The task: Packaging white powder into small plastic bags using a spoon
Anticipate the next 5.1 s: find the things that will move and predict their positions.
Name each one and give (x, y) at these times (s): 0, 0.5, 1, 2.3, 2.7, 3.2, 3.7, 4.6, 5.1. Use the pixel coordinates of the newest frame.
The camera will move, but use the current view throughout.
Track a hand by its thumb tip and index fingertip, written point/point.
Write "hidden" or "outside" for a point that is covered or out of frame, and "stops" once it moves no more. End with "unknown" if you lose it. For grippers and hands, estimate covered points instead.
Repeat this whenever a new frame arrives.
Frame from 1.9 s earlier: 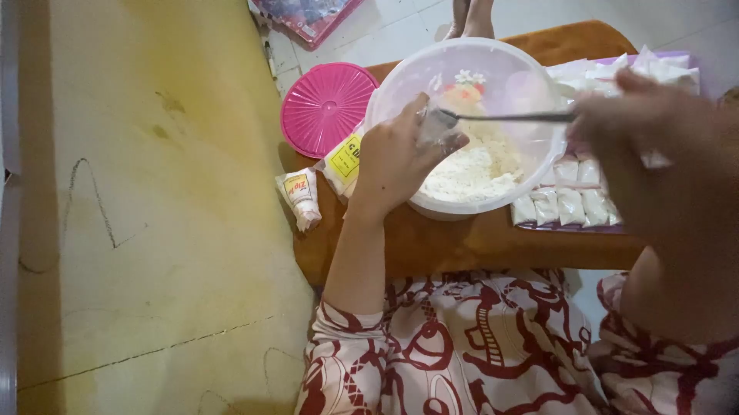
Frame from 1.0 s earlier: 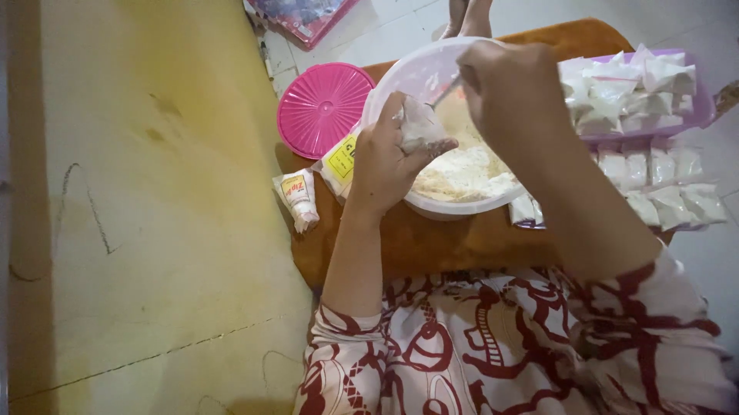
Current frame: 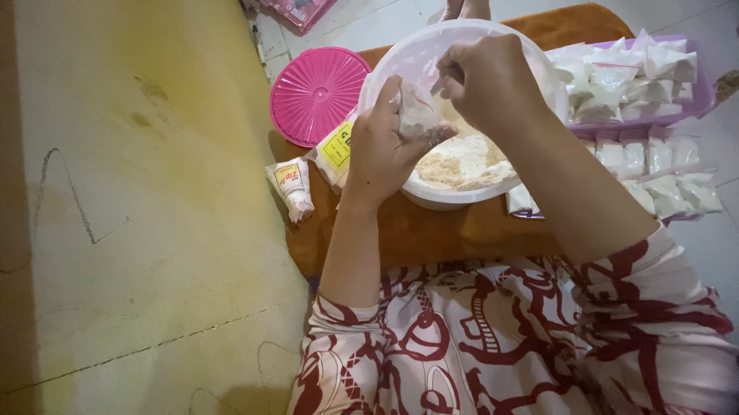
long metal spoon: (440, 84) (448, 79) (520, 56) (544, 71) (505, 111) (559, 65) (445, 81) (446, 88) (449, 83)
small clear zip bag: (416, 112) (417, 112) (416, 117) (438, 121) (433, 120) (428, 113) (421, 115) (415, 117) (415, 117)
left hand: (457, 132)/(422, 98) (457, 133)/(421, 101) (455, 136)/(419, 117) (471, 142)/(424, 93) (473, 142)/(419, 88) (465, 138)/(414, 82) (464, 140)/(420, 86) (459, 142)/(412, 91) (461, 142)/(412, 91)
right hand: (451, 79)/(446, 66) (464, 57)/(458, 57) (602, 8)/(594, 11) (663, 33)/(673, 10) (572, 109)/(581, 127) (650, 25)/(660, 15) (462, 62)/(466, 71) (463, 80)/(463, 58) (469, 70)/(470, 52)

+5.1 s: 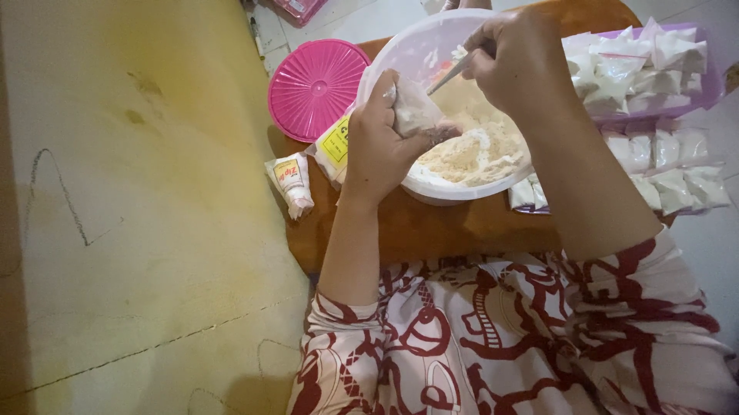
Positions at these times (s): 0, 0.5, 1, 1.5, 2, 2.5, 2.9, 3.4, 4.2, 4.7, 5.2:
long metal spoon: (450, 74) (465, 63) (559, 28) (549, 51) (497, 114) (498, 67) (454, 69) (455, 71) (444, 83) (456, 75) (472, 66)
small clear zip bag: (415, 108) (415, 111) (435, 110) (438, 110) (429, 110) (423, 111) (422, 108) (424, 104) (418, 109) stops
left hand: (461, 135)/(411, 82) (456, 134)/(408, 85) (467, 129)/(418, 88) (470, 131)/(423, 87) (471, 131)/(416, 76) (460, 132)/(426, 87) (464, 136)/(412, 74) (461, 129)/(417, 76) (463, 147)/(423, 98) (459, 140)/(419, 109) (462, 139)/(422, 112)
right hand: (471, 60)/(472, 41) (508, 28)/(498, 22) outside outside (562, 123)/(569, 131) (541, 32)/(534, 18) (470, 51)/(470, 36) (466, 59)/(462, 55) (456, 82)/(453, 63) (482, 50)/(473, 51) (515, 33)/(510, 19)

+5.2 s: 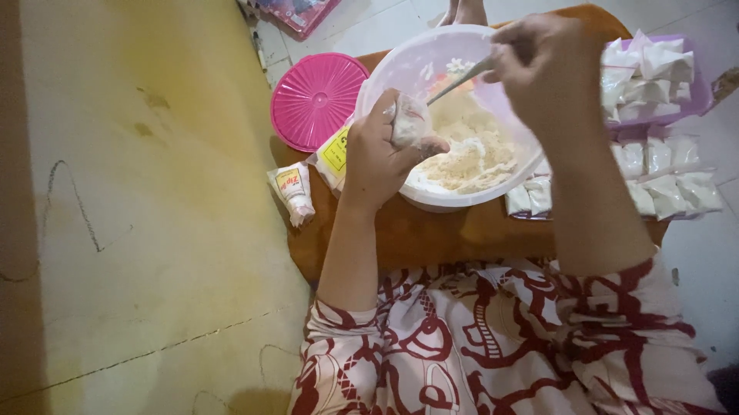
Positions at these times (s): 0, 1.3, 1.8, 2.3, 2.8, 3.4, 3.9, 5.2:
long metal spoon: (462, 80) (521, 99) (505, 116) (482, 90) (438, 95) (433, 95) (436, 93) (547, 41)
small clear zip bag: (410, 121) (432, 130) (422, 121) (414, 122) (409, 120) (405, 120) (404, 120) (424, 122)
left hand: (452, 149)/(415, 123) (465, 160)/(421, 105) (456, 141)/(412, 90) (447, 140)/(421, 109) (449, 147)/(409, 108) (446, 147)/(409, 114) (446, 145)/(408, 117) (452, 141)/(406, 101)
right hand: (502, 49)/(497, 36) (619, 48)/(626, 44) (590, 136)/(604, 127) (518, 53)/(513, 43) (456, 82)/(459, 88) (448, 83)/(438, 75) (455, 83)/(446, 68) outside

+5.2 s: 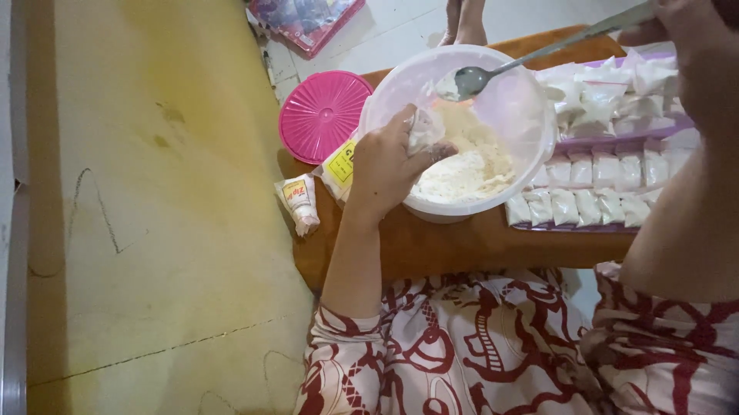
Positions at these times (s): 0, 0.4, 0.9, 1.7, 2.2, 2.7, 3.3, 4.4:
long metal spoon: (543, 52) (535, 71) (482, 128) (556, 125) (466, 101) (443, 101) (444, 109) (438, 100)
small clear zip bag: (425, 129) (427, 130) (419, 132) (420, 131) (413, 130) stops
left hand: (453, 147)/(408, 110) (458, 150)/(411, 106) (461, 156)/(414, 108) (456, 154)/(408, 106) (448, 140)/(418, 115) (456, 157)/(413, 115) (456, 159)/(415, 115) (454, 160)/(413, 125)
right hand: outside (657, 7)/(640, 4) (543, 102)/(547, 118) (645, 118)/(650, 111) (491, 71)/(490, 73) (460, 80)/(462, 80) (459, 90)/(457, 93) (459, 86)/(453, 69)

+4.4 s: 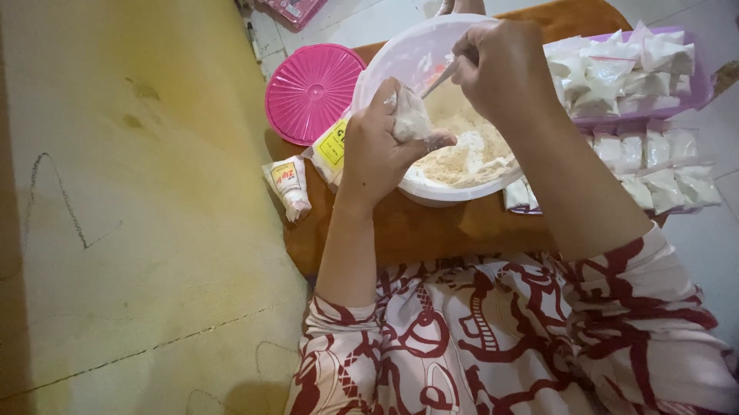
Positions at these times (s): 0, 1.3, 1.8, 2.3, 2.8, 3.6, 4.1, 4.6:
long metal spoon: (441, 78) (526, 57) (566, 61) (571, 61) (575, 61) (575, 63) (576, 60) (558, 76)
small clear zip bag: (410, 115) (410, 116) (411, 119) (411, 120) (411, 122) (413, 122) (427, 127) (429, 128)
right hand: (464, 63)/(458, 44) (619, 10)/(613, 6) (682, 21)/(680, 14) (686, 22)/(685, 17) (698, 23)/(689, 16) (702, 25)/(692, 17) (718, 26)/(692, 14) (702, 28)/(689, 6)

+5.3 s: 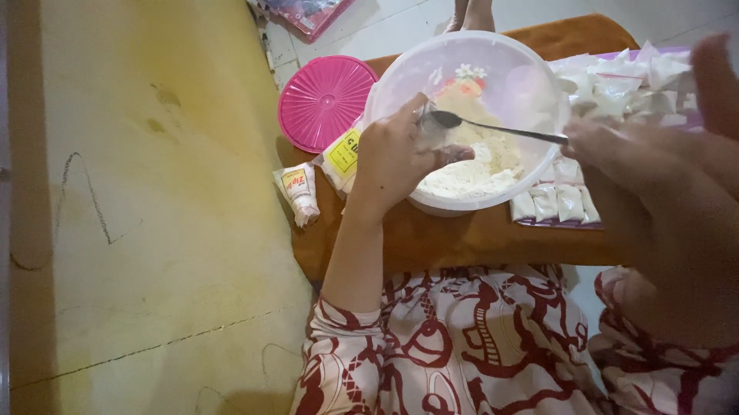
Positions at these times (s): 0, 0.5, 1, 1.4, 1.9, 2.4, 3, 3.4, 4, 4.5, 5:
long metal spoon: (508, 130) (511, 84) (489, 102) stops
small clear zip bag: (431, 127) (433, 122) (430, 105) (449, 49) (461, 59) (457, 61) (454, 68) (455, 70) (457, 79) (461, 81) (468, 77)
left hand: (469, 154)/(425, 97) (471, 150)/(421, 92) (467, 129)/(428, 82) (486, 70)/(434, 36) (461, 62)/(436, 51) (442, 60)/(440, 58) (437, 59)/(437, 59) (433, 58)/(431, 52) (435, 60)/(435, 59) (437, 58)/(438, 56) (458, 74)/(447, 65)
right hand: (591, 153)/(571, 148) (526, 83)/(517, 81) (499, 83)/(488, 80) (470, 49)/(476, 39) (486, 45)/(494, 37) (480, 51)/(481, 48) (482, 47)/(481, 50) (475, 63)/(485, 32) (483, 59)/(484, 29) (483, 57)/(484, 23) (482, 63)/(491, 38)

